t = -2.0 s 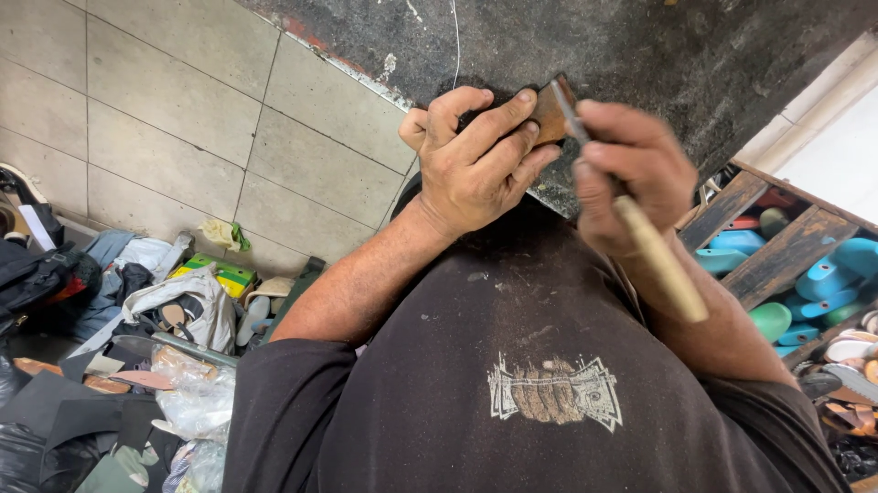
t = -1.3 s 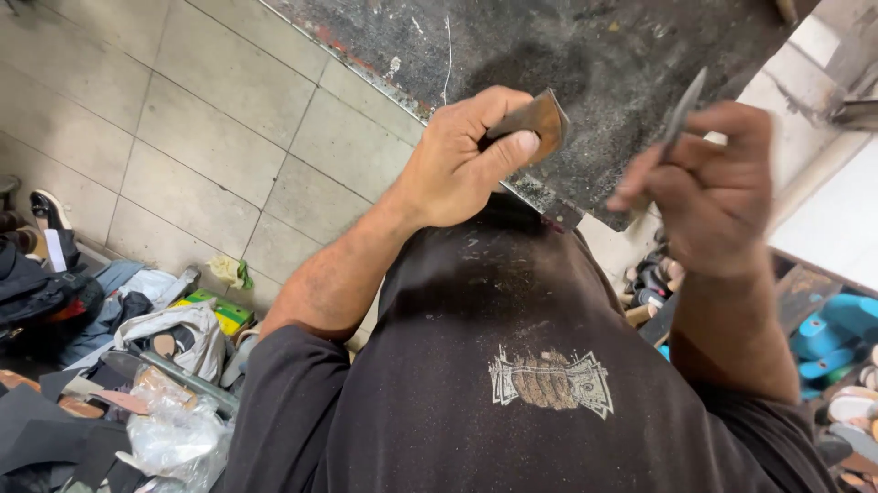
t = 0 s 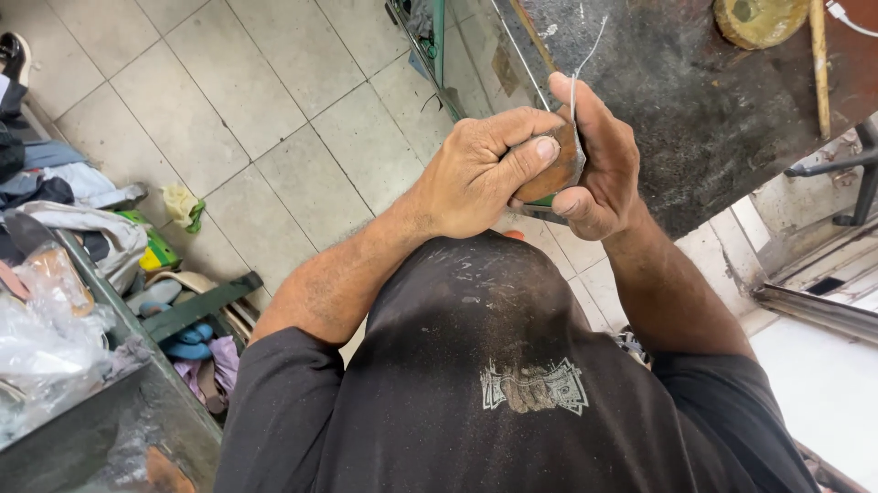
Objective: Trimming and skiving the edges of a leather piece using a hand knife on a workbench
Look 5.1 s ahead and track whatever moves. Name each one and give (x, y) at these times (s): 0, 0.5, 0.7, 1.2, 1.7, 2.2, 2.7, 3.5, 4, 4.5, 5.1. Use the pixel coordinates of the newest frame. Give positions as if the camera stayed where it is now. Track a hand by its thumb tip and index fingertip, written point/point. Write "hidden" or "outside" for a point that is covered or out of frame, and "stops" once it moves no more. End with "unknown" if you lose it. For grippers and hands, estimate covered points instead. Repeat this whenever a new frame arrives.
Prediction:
brown leather piece: (551, 164) (475, 149) (476, 147) (512, 164) (532, 183) (534, 184) (527, 170) (524, 173) (520, 172) (518, 169) (512, 153)
knife with pale wooden handle: (576, 137) (503, 123) (500, 125) (535, 140) (553, 157) (551, 157) (544, 149) (546, 153) (542, 155) (541, 148) (534, 141)
left hand: (547, 142)/(565, 154) (466, 124)/(493, 133) (466, 127)/(492, 134) (503, 138)/(513, 158) (523, 158)/(534, 175) (523, 159)/(533, 178) (513, 145)/(524, 168) (514, 149)/(514, 181) (509, 149)/(516, 168) (505, 145)/(516, 157) (497, 132)/(503, 157)
right hand: (564, 200)/(574, 84) (492, 182)/(500, 68) (491, 183)/(498, 68) (534, 191)/(537, 93) (548, 217)/(543, 94) (550, 207)/(546, 104) (547, 192)/(544, 113) (535, 202)/(526, 157) (536, 203)/(518, 155) (534, 197)/(527, 165) (517, 184)/(521, 158)

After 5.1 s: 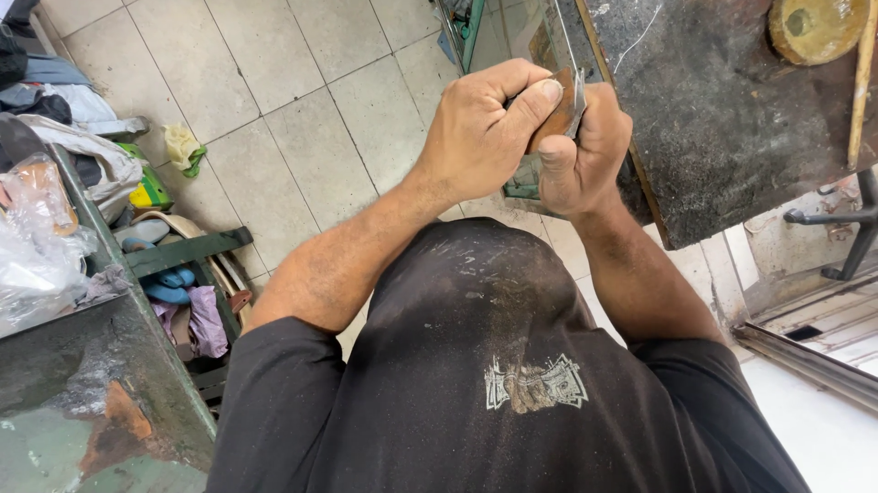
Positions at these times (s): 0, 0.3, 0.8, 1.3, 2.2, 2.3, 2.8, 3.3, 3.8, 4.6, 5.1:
brown leather piece: (557, 114) (562, 110) (573, 116) (568, 102) (584, 89) (555, 27) (605, 78) (680, 108) (669, 105) (670, 100) (673, 97)
knife with pale wooden handle: (579, 107) (588, 102) (597, 110) (593, 93) (609, 86) (622, 131) (669, 296) (819, 284) (743, 177) (715, 163) (718, 156)
left hand: (547, 87)/(546, 117) (553, 82)/(562, 100) (562, 86)/(567, 102) (556, 73)/(565, 81) (578, 63)/(583, 73) outside/(496, 10) (607, 45)/(616, 57) (696, 114)/(684, 101) (668, 132)/(655, 113) (668, 124)/(662, 112) (671, 121)/(666, 109)
right hand: (556, 147)/(559, 127) (558, 152)/(563, 102) (572, 157)/(573, 129) (566, 142)/(579, 138) (564, 131)/(575, 130) (508, 187)/(538, 191) (660, 233)/(666, 221) (774, 254)/(736, 240) (724, 126)/(709, 121) (693, 123)/(693, 120) (699, 118)/(696, 113)

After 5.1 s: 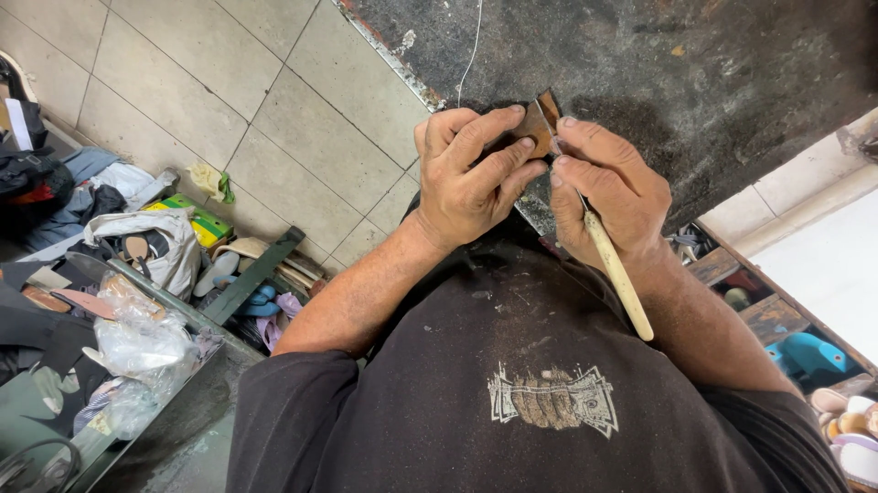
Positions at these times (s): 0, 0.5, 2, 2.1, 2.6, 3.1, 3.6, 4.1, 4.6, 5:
knife with pale wooden handle: (591, 220) (590, 217) (586, 228) (587, 229) (591, 238) (589, 248) (629, 262) (617, 214) (607, 210) (592, 216)
right hand: (559, 172)/(556, 161) (558, 171)/(551, 156) (560, 177)/(566, 181) (561, 178)/(566, 182) (567, 191)/(573, 191) (567, 208)/(576, 205) (591, 225)/(594, 230) (574, 168)/(565, 160) (564, 166)/(559, 155) (552, 162)/(555, 163)

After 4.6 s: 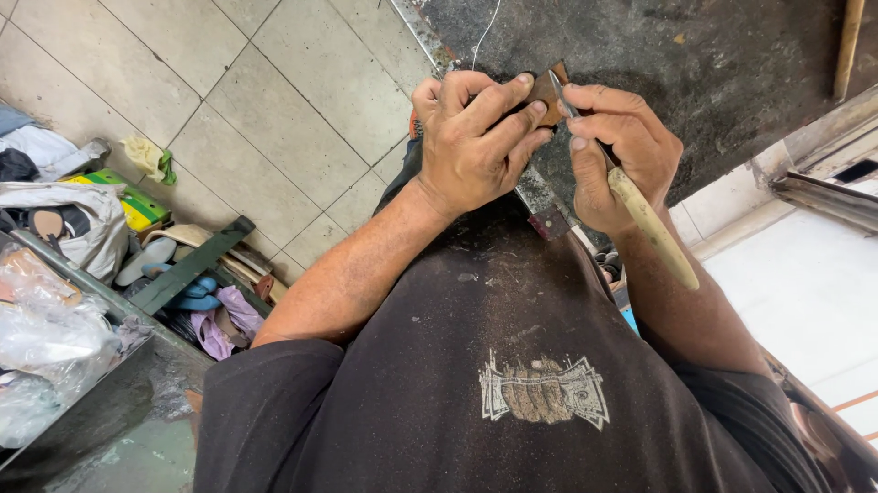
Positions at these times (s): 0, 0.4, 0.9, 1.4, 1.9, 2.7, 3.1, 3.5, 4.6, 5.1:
brown leather piece: (546, 95) (545, 95) (549, 93) (550, 91) (547, 95) (547, 94) (546, 96) (547, 97) (540, 136) (531, 192)
knife with pale wooden handle: (616, 177) (601, 182) (606, 206) (604, 237) (629, 170) (624, 178) (603, 179) (603, 195) (720, 227) (719, 274)
left hand: (549, 129)/(540, 106) (551, 124)/(538, 108) (553, 119)/(540, 109) (556, 120)/(544, 109) (552, 124)/(542, 107) (551, 127)/(540, 108) (550, 123)/(538, 107) (553, 120)/(539, 107) (553, 166)/(530, 142) (522, 189)/(507, 179)
right hand: (580, 129)/(572, 122) (568, 125)/(568, 129) (582, 153)/(578, 157) (584, 184)/(580, 191) (590, 121)/(585, 121) (585, 130)/(580, 128) (573, 123)/(572, 127) (577, 137)/(578, 152) (673, 186)/(670, 175) (671, 229)/(663, 221)

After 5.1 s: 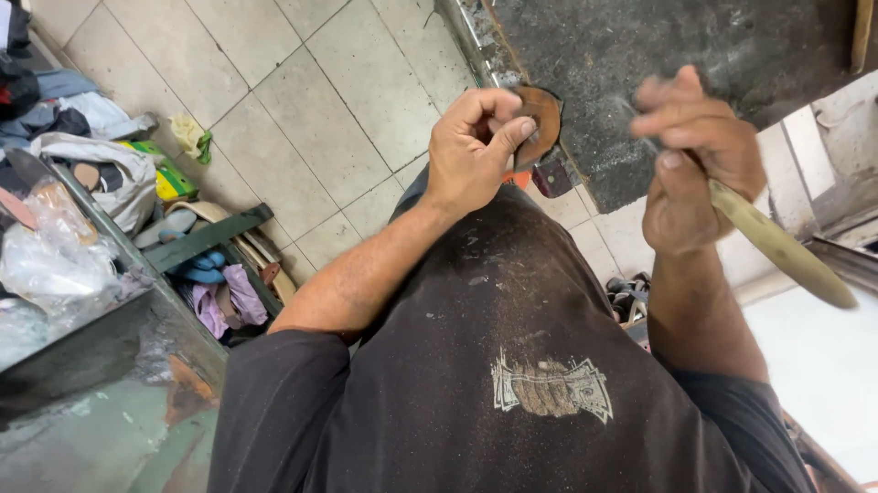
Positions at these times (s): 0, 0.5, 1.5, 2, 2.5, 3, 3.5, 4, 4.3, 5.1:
brown leather piece: (538, 123) (534, 91) (534, 81) (543, 74) (548, 69) (552, 62) (557, 57) (550, 57) (559, 60) (562, 74)
knife with pale wooden handle: (720, 196) (614, 37) hidden hidden (679, 159) (609, 133) (593, 146) (550, 146) (577, 155) (631, 183)
left hand: (530, 121)/(516, 106) (512, 125)/(503, 114) (523, 106)/(550, 58) (528, 105)/(555, 50) (529, 94)/(555, 45) (538, 96)/(562, 39) (536, 89)/(567, 36) (533, 90)/(566, 37) (540, 89)/(571, 35) (538, 90)/(575, 33)
right hand: (674, 148)/(666, 138) (561, 80)/(575, 75) unknown

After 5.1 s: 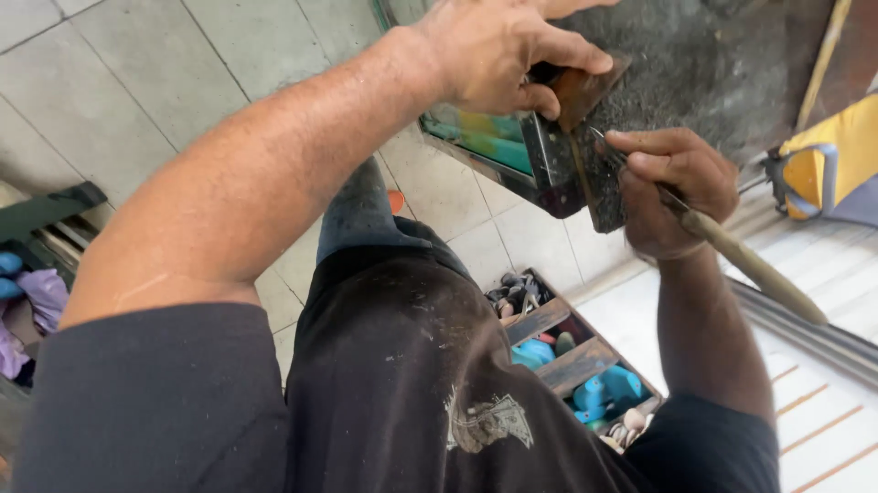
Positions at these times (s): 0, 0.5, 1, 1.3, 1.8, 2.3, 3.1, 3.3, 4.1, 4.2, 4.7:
brown leather piece: (586, 89) (591, 72) (586, 69) (589, 70) (592, 70) (591, 74) (593, 79) (590, 73) (591, 64) (598, 65) (599, 73)
knife with pale wooden handle: (697, 223) (659, 174) (650, 171) (637, 181) (627, 191) (631, 203) (715, 209) (665, 185) (633, 176) (621, 179) (625, 183)
right hand: (630, 153)/(630, 163) (600, 119)/(604, 121) (594, 113)/(597, 117) (585, 112)/(588, 128) (593, 132)/(598, 145) (593, 141)/(601, 156) (638, 171)/(645, 177) (610, 124)/(612, 142) (585, 100)/(588, 122) (577, 106)/(587, 122) (586, 116)/(593, 132)

